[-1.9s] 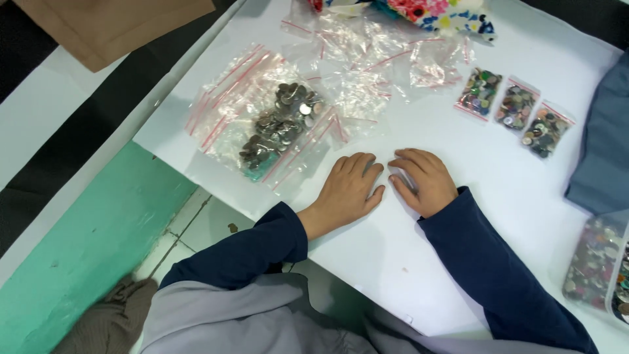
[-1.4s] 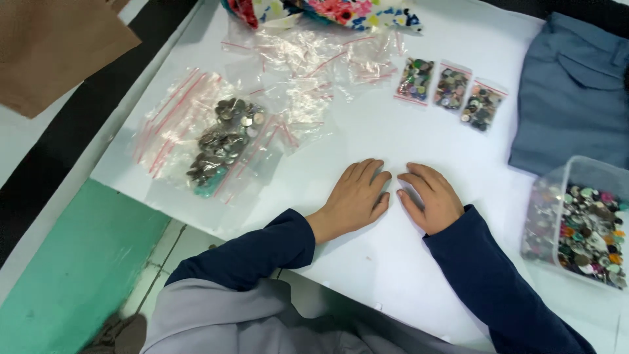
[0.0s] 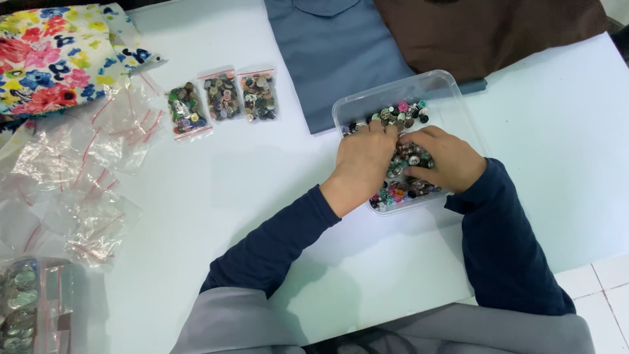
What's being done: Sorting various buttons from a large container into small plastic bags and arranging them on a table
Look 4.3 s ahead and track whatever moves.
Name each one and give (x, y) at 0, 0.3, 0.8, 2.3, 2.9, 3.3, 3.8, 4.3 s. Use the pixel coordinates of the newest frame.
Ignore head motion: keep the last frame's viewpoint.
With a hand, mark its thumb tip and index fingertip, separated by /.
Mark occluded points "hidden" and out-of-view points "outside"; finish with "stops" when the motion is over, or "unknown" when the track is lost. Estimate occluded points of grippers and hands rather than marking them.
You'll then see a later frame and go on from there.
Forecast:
left hand: (373, 162)/(381, 136) (374, 144)/(383, 127) (392, 192)/(390, 127) (376, 168)/(381, 142) (388, 208)/(393, 125) (382, 202)/(389, 129) (374, 152)/(380, 144) (382, 137)/(405, 94)
right hand: (405, 171)/(400, 141) (415, 138)/(405, 132) (401, 185)/(399, 129) (403, 184)/(397, 134) (410, 203)/(400, 133) (415, 188)/(401, 136) (412, 160)/(408, 143) (419, 137)/(409, 120)

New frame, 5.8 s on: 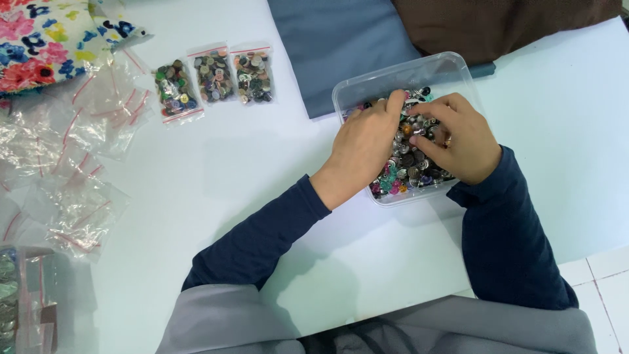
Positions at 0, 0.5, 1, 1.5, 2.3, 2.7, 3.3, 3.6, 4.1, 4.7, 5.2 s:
round bronze button: hidden hidden hidden hidden hidden hidden hidden (318, 118) (244, 178) (256, 178) (261, 174)
round bronze button: hidden hidden hidden hidden (422, 124) (419, 131) (425, 111) (378, 136) (284, 169) (290, 169) (290, 167)
left hand: (385, 124)/(394, 103) (400, 147)/(399, 132) (382, 150)/(386, 146) (387, 143)/(391, 147) (382, 142)/(393, 133) (381, 144)/(389, 138) (411, 123)/(411, 115) (324, 125)/(306, 104) (242, 186)/(246, 177) (255, 185)/(251, 180) (258, 183)/(257, 179)
right hand: (415, 137)/(411, 110) (409, 173)/(400, 146) (419, 139)/(409, 131) (417, 136)/(415, 127) (420, 133)/(418, 117) (417, 140)/(416, 125) (420, 120)/(421, 104) (364, 147)/(364, 128) (280, 179)/(269, 168) (285, 176)/(283, 172) (290, 174)/(283, 171)

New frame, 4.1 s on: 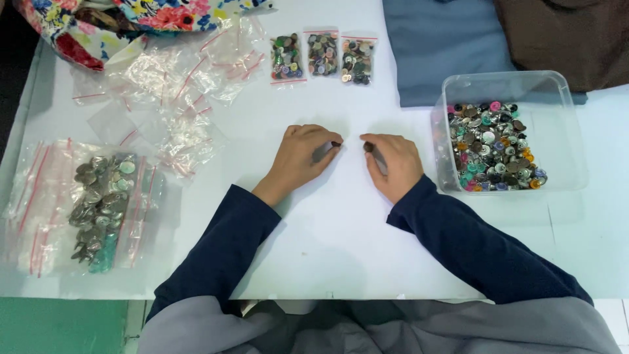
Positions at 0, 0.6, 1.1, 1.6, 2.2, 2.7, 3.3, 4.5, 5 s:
round bronze button: (336, 144) (343, 148) (348, 145) stops
left hand: (335, 149)/(341, 142) (343, 152)/(342, 147) (346, 152)/(347, 147) (346, 152)/(349, 142) (465, 138)/(471, 120) (459, 132)/(464, 137) (460, 125)/(469, 122) (309, 154)/(308, 140) (305, 151)/(305, 138)
right hand: (368, 152)/(361, 140) (371, 152)/(372, 147) (375, 151)/(372, 146) (373, 151)/(372, 143) (495, 109)/(496, 102) (465, 151)/(479, 131) (477, 142)/(484, 120) (329, 151)/(326, 141) (325, 145)/(324, 137)

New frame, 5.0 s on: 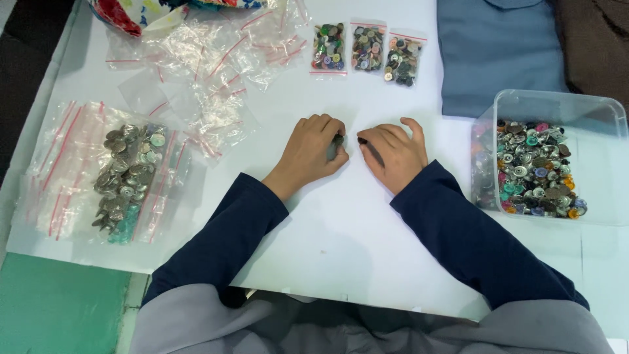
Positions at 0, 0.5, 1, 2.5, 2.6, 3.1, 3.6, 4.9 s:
left hand: (340, 147)/(342, 134) (338, 149)/(340, 136) (337, 150)/(339, 134) (495, 186)/(525, 140) (492, 177)/(521, 141) (497, 148)/(501, 150) (522, 137)/(532, 133) (557, 139)/(557, 132)
right hand: (362, 144)/(361, 136) (357, 149)/(357, 140) (378, 153)/(387, 134) (527, 173)/(551, 118) (510, 184)/(533, 130) (516, 176)/(519, 152) (546, 157)/(544, 143) (552, 152)/(559, 145)

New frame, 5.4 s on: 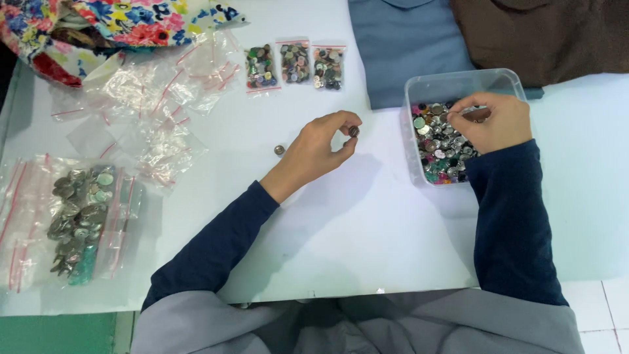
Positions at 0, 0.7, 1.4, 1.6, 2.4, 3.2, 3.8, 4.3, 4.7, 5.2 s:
round bronze button: (353, 131) (319, 157) (322, 157) (322, 157) hidden (324, 153) stops
round bronze button: (436, 128) (391, 140) (348, 157) (347, 156) hidden (347, 155) stops
left hand: (351, 140)/(357, 127) (320, 163)/(320, 156) (317, 165)/(320, 157) (316, 164)/(321, 156) (401, 131)/(393, 122) (423, 140)/(427, 151) (419, 142)/(427, 144) (427, 135)/(438, 135) (431, 135)/(437, 138) (455, 127)/(456, 118)
right hand: (450, 117)/(452, 114) (394, 142)/(397, 130) (355, 156)/(353, 153) (357, 156)/(356, 153) (428, 114)/(436, 99) (440, 151)/(447, 153) (451, 151)/(449, 135) (456, 139)/(453, 128) (457, 139)/(455, 123) (465, 122)/(459, 113)

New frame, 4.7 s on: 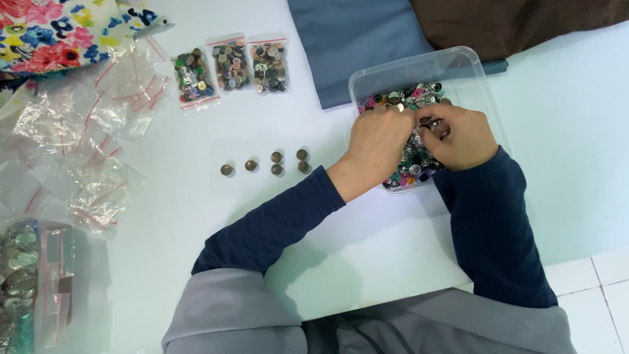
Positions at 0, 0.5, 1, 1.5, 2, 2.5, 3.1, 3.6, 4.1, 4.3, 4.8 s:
round bronze button: hidden hidden (295, 143) (224, 195) (231, 185) stops
round bronze button: hidden hidden (331, 148) (253, 182) stops
left hand: (390, 132)/(396, 136) (412, 124)/(413, 114) (294, 154)/(286, 148) (219, 204)/(218, 201) (224, 195)/(224, 190) (225, 195)/(224, 189) (223, 195)/(224, 189) (224, 198)/(221, 190) (333, 148)/(328, 130) (399, 147)/(410, 117) (378, 151)/(387, 132)
right hand: (421, 130)/(416, 114) (425, 114)/(418, 105) (324, 163)/(323, 153) (247, 191)/(248, 192) (254, 183)/(253, 189) (254, 186)/(254, 188) (250, 188)/(250, 187) (248, 196)/(246, 188) (381, 122)/(389, 98) (414, 172)/(405, 105) (398, 166)/(400, 130)

